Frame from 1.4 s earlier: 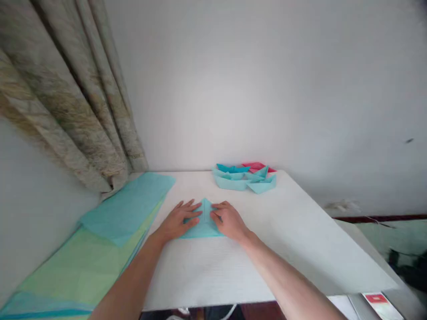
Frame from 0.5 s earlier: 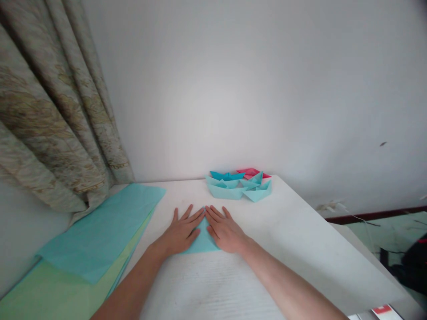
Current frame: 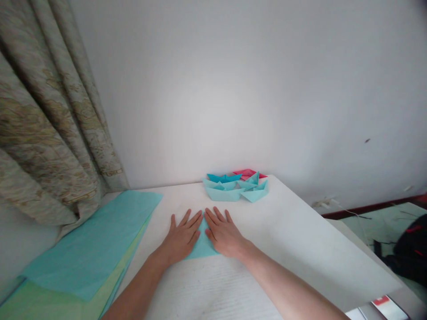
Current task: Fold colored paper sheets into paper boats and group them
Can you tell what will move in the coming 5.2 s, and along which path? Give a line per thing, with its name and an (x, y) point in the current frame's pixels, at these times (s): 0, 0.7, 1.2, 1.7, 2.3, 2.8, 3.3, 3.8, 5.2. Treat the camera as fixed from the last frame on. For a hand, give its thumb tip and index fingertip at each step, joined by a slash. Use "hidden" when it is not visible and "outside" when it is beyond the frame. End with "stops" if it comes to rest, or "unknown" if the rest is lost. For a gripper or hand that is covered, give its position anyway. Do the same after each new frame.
light blue folded paper sheet: (202, 241) (205, 250) (204, 243) (200, 240) (204, 243) (210, 245) (210, 251) (211, 251) (205, 252)
left hand: (199, 231)/(204, 216) (203, 236)/(206, 219) (202, 236)/(207, 222) (197, 232)/(206, 226) (201, 250)/(203, 238) (196, 245)/(210, 229) (204, 252)/(212, 241) (204, 259)/(210, 237) (204, 240)/(196, 223)
right hand: (207, 231)/(204, 214) (205, 234)/(202, 216) (217, 226)/(216, 211) (211, 261)/(201, 233) (210, 234)/(208, 230) (216, 224)/(227, 197) (212, 232)/(224, 201) (214, 228)/(232, 197) (201, 277)/(205, 212)

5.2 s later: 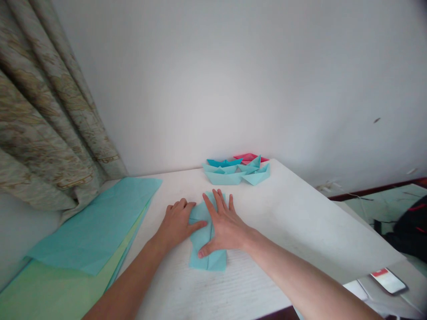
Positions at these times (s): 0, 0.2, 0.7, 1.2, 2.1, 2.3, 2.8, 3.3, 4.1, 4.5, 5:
light blue folded paper sheet: (207, 231) (208, 223) (188, 183) (219, 228) (210, 221) (206, 220) (206, 221) (205, 222) (205, 227) (209, 223) (208, 227)
left hand: (205, 221)/(197, 206) (201, 214)/(192, 210) (185, 194)/(182, 189) (209, 254)/(214, 233) (201, 220)/(204, 213) (198, 220)/(197, 221) (191, 212)/(193, 199) (187, 210)/(193, 210) (196, 224)/(206, 210) (198, 217)/(197, 215) (197, 220)/(198, 212)
right hand: (203, 254)/(205, 194) (203, 242)/(215, 187) (216, 197)/(224, 189) (220, 197)/(217, 194) (215, 210)/(215, 189) (213, 213)/(212, 193) (216, 211)/(211, 195) (218, 206)/(216, 206) (210, 229)/(204, 209) (222, 208)/(223, 197) (217, 211)/(219, 206)

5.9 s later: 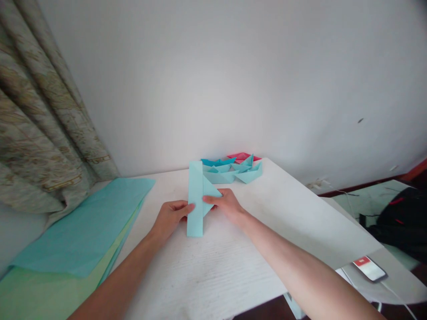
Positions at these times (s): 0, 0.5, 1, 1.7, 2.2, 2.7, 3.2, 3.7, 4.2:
light blue folded paper sheet: (200, 197) (200, 197) (196, 207) (185, 231) (195, 258) (208, 225) (216, 206) (201, 207) (201, 217)
left hand: (196, 205)/(199, 207) (197, 205)/(197, 208) (178, 192)/(177, 194) (168, 191)/(164, 194) (197, 206)/(195, 211) (203, 214)/(195, 223) (200, 227)/(188, 241) (199, 210)/(201, 204) (202, 213)/(207, 199)
right hand: (203, 198)/(207, 200) (198, 205)/(200, 204) (197, 217)/(198, 212) (199, 207)/(196, 215) (193, 218)/(196, 221) (210, 190)/(212, 195) (224, 179)/(224, 183) (209, 190)/(215, 183) (196, 207)/(201, 208)

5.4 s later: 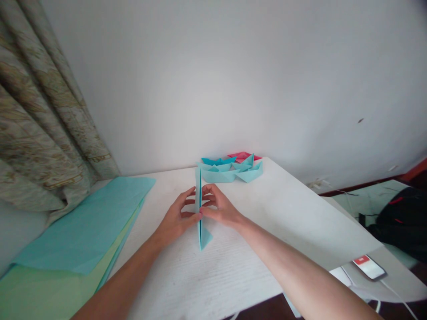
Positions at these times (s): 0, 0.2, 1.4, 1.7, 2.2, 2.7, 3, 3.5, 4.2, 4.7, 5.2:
light blue folded paper sheet: (200, 211) (202, 211) (200, 215) (202, 215) (201, 214) (199, 213) (201, 220) (199, 222) (200, 216) (200, 220) (201, 220)
left hand: (201, 212)/(197, 189) (201, 212)/(197, 189) (187, 211)/(197, 194) (191, 207)/(196, 192) (194, 206)/(193, 195) (185, 205)/(190, 199) (191, 207)/(196, 208) (195, 206)/(195, 194) (191, 202)/(198, 194) (189, 204)/(196, 194) (187, 207)/(197, 194)
right hand: (200, 210)/(201, 193) (202, 210)/(200, 187) (208, 203)/(197, 195) (205, 200)/(199, 192) (206, 200)/(200, 193) (205, 200)/(198, 192) (200, 204)/(194, 199) (206, 198)/(196, 198) (202, 200)/(202, 197) (200, 205)/(201, 208) (201, 206)/(200, 207)

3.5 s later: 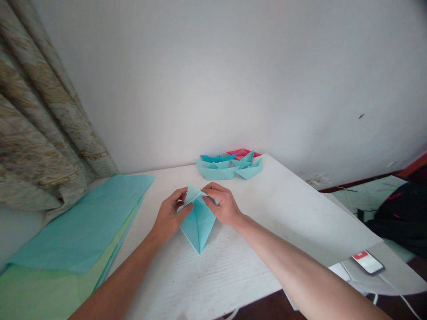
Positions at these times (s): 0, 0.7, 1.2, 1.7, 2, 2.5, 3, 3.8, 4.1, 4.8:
light blue folded paper sheet: (198, 220) (199, 214) (199, 218) (200, 218) (200, 218) (194, 206) (194, 188) (196, 197) (198, 199) (200, 194)
left hand: (194, 204)/(194, 191) (190, 200)/(197, 191) (188, 202)/(195, 192) (187, 204)/(197, 192) (188, 206)/(198, 193) (178, 196)/(184, 185) (181, 191)/(172, 175) (190, 201)/(193, 202) (193, 206)/(196, 206) (194, 200)/(181, 179)
right hand: (205, 196)/(195, 195) (201, 197)/(201, 194) (199, 203)/(200, 205) (200, 203)/(200, 205) (196, 209)/(202, 212) (213, 194)/(201, 182) (202, 202)/(198, 204) (202, 198)/(213, 208) (201, 200)/(207, 206) (212, 198)/(213, 205)

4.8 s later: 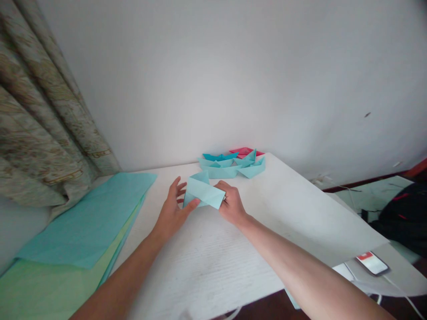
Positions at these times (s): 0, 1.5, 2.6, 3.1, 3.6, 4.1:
light blue folded paper sheet: (203, 192) (203, 214) (196, 194) (198, 198) (201, 201) (203, 211)
left hand: (197, 199)/(183, 177) (199, 202)/(200, 204) (186, 191)/(188, 190) (192, 195)/(194, 194) (196, 199)/(198, 198) (194, 204)/(195, 196)
right hand: (215, 196)/(215, 204) (203, 194)/(206, 198) (208, 188)/(204, 189) (208, 187)/(204, 187) (208, 187)/(206, 188) (207, 195)/(208, 200)

